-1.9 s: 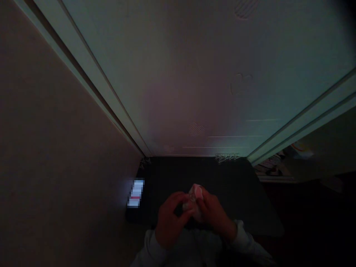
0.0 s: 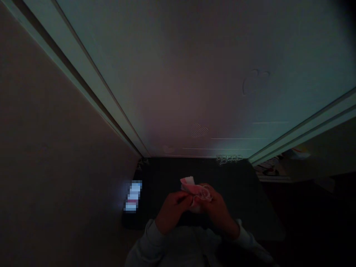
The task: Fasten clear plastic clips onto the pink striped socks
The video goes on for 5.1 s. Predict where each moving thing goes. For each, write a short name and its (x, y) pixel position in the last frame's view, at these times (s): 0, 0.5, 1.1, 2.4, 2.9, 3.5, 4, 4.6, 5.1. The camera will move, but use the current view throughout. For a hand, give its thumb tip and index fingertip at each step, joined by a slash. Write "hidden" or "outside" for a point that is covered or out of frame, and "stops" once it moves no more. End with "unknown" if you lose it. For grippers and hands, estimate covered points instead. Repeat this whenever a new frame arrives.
pink and white striped sock: (196, 193) (197, 196) (197, 200) (197, 204) (199, 210) (201, 210) (203, 200) (190, 186) (190, 186)
clear plastic clip: (193, 197) (185, 190) (186, 197) (192, 204) (192, 205) (191, 202) (183, 185) (189, 197) (192, 203)
left hand: (192, 197)/(196, 204) (178, 190)/(179, 193) (179, 196)/(181, 199) (185, 204)/(188, 195) (185, 207)/(188, 196) (185, 206)/(188, 194) (175, 191)/(173, 185) (187, 198)/(187, 196) (190, 203)/(189, 202)
right hand: (196, 197)/(194, 193) (204, 191)/(195, 186) (198, 199)/(191, 198) (199, 208)/(189, 201) (199, 205)/(193, 206) (199, 202)/(201, 208) (202, 187)/(197, 186) (192, 200)/(192, 193) (190, 209)/(188, 201)

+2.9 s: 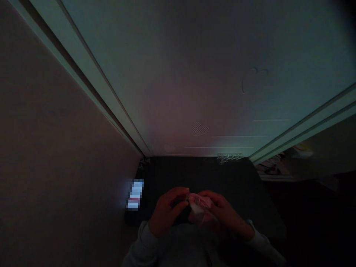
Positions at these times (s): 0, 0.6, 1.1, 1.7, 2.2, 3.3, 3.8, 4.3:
pink and white striped sock: (200, 207) (202, 207) (204, 198) (191, 184) stops
clear plastic clip: (194, 200) (192, 198) (184, 182) (191, 194) (193, 200) (229, 167) (230, 162) (232, 162)
left hand: (187, 203)/(189, 193) (187, 202)/(189, 190) (177, 188)/(175, 183) (188, 195)/(189, 193) (191, 200)/(190, 199) (188, 200)/(188, 200) unknown
right hand: (200, 201)/(194, 202) (200, 198)/(202, 204) (203, 184)/(198, 183) (194, 197)/(193, 191) (191, 206)/(190, 198) (228, 167)/(229, 165) (230, 162)/(231, 161) (230, 163)/(231, 161)

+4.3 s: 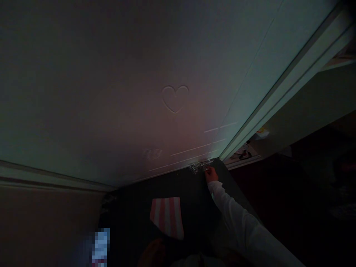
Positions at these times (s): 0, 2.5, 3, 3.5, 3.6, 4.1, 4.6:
pink and white striped sock: (168, 216) (168, 216) (168, 220) (155, 250) (150, 262) outside outside
clear plastic clip: hidden hidden (110, 252) outside outside outside outside
right hand: (205, 169)/(206, 167) (198, 230)/(199, 227) (179, 217)/(179, 212) unknown

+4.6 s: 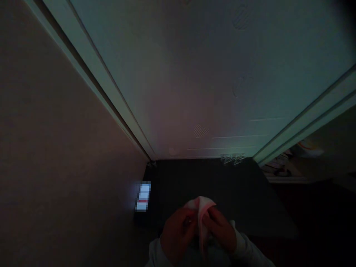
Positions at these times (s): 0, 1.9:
pink and white striped sock: (202, 216) (202, 189)
clear plastic clip: (190, 220) (195, 180)
left hand: (195, 223)/(199, 219) (193, 185)/(192, 178)
right hand: (200, 214)/(199, 219) (200, 171)/(197, 178)

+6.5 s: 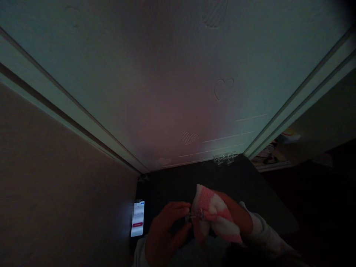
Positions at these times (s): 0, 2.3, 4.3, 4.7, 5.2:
pink and white striped sock: (212, 214) (216, 226) hidden (201, 211) (207, 224)
clear plastic clip: (195, 215) (196, 223) (196, 201) (192, 212) (196, 221)
left hand: (187, 224)/(191, 213) (188, 222)/(192, 211) (192, 215)/(197, 209) (186, 220)/(191, 211) (190, 224)/(192, 225)
right hand: (203, 217)/(200, 212) (206, 230)/(205, 227) unknown

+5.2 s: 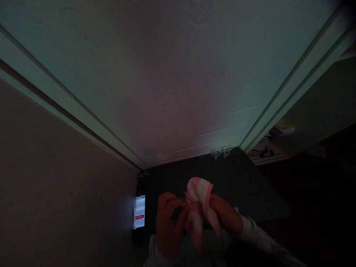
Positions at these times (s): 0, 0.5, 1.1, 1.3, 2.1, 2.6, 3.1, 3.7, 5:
pink and white striped sock: (200, 205) (204, 203) (193, 206) (193, 208) (198, 208) (195, 199) (197, 196) (203, 205) (212, 215)
clear plastic clip: (190, 203) (190, 196) (185, 193) (187, 196) (195, 206) (189, 199) (188, 197) (193, 207) (192, 211)
left hand: (185, 206)/(187, 207) (188, 201)/(188, 202) (186, 200)/(186, 201) (186, 203)/(186, 204) (193, 213)/(195, 204) (191, 202)/(192, 193) (187, 205)/(184, 194) (197, 212)/(194, 203) (187, 216)/(186, 203)
right hand: (202, 199)/(196, 206) (201, 193)/(196, 199) (190, 200)/(188, 203) (191, 201)/(192, 208) (195, 199)/(187, 200) (192, 192)/(187, 196) (201, 184)/(193, 188) (199, 207)/(194, 204) (203, 215)/(204, 220)

